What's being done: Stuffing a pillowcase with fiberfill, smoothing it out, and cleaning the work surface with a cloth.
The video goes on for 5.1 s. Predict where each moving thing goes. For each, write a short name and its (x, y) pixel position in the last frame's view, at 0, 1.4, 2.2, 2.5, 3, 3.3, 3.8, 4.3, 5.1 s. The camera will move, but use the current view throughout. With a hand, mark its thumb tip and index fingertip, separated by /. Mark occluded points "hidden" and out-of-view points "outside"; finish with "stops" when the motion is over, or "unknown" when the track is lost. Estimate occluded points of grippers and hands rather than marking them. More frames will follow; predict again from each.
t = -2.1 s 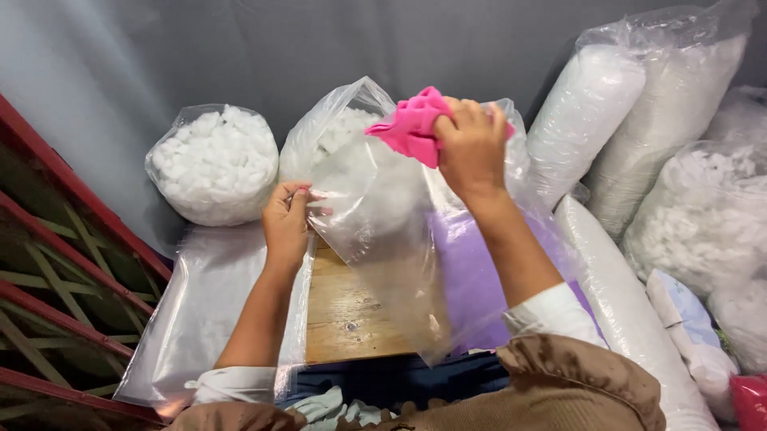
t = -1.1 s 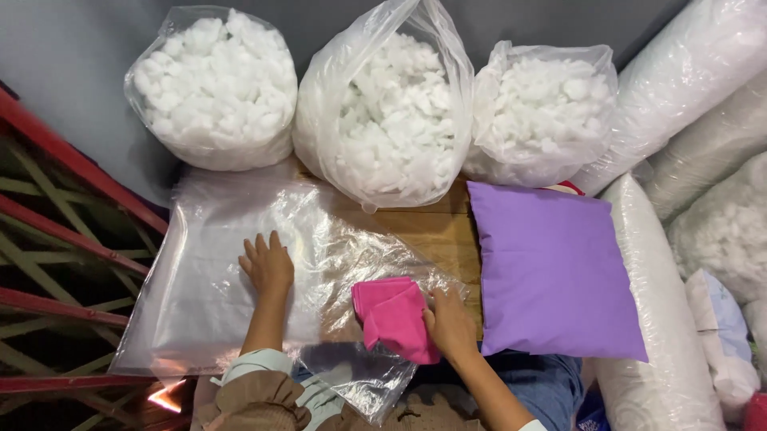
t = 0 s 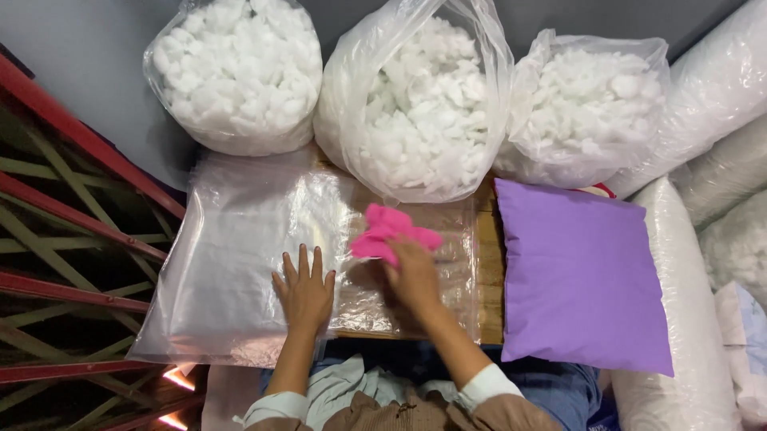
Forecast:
pink cloth: (392, 235) (453, 301) (368, 269) (392, 234) (361, 223) (459, 213) (417, 251) (430, 299) (407, 297)
clear plastic bag: (389, 266) (407, 284) (394, 279) (396, 270) (398, 272) (390, 276) (401, 270) (395, 272) (406, 277)
left hand: (334, 272)/(318, 251) (361, 312)/(337, 307) (330, 264)/(309, 247) (329, 241)/(307, 226) (336, 234)/(323, 214) (344, 235)/(326, 215) (370, 271)/(351, 247) (378, 305)/(361, 276) (375, 303)/(353, 276)
right hand: (385, 263)/(385, 238) (450, 334)/(459, 302) (370, 299)/(359, 274) (377, 257)/(386, 237) (358, 246)/(354, 227) (442, 222)/(447, 224) (408, 275)/(412, 249) (422, 322)/(425, 303) (412, 318)/(403, 296)

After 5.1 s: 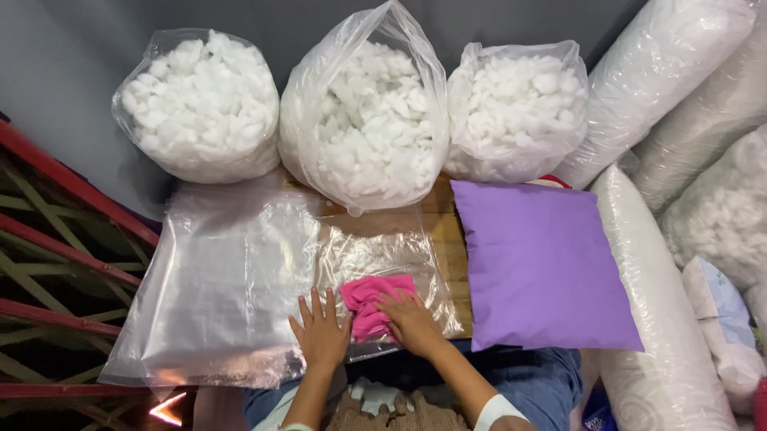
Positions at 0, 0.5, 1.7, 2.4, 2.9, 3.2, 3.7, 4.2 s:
pink cloth: (376, 302) (418, 237) (426, 312) (422, 275) (401, 255) (386, 276) (388, 299) (455, 296)
clear plastic bag: (376, 285) (373, 284) (380, 281) (387, 295) (372, 290) (372, 289) (404, 291) (399, 322)
left hand: (351, 315)/(328, 290) (345, 281)/(321, 260) (379, 317)/(360, 289) (372, 289)/(349, 262) (308, 285)/(285, 272) (289, 275)/(287, 269) (358, 306)/(363, 278) (350, 321)/(264, 287)
right hand: (383, 321)/(373, 302) (417, 252)/(413, 238) (429, 331)/(428, 312) (428, 296)/(424, 271) (401, 268)/(405, 254) (388, 280)/(384, 255) (385, 292)/(375, 253) (471, 298)/(473, 276)

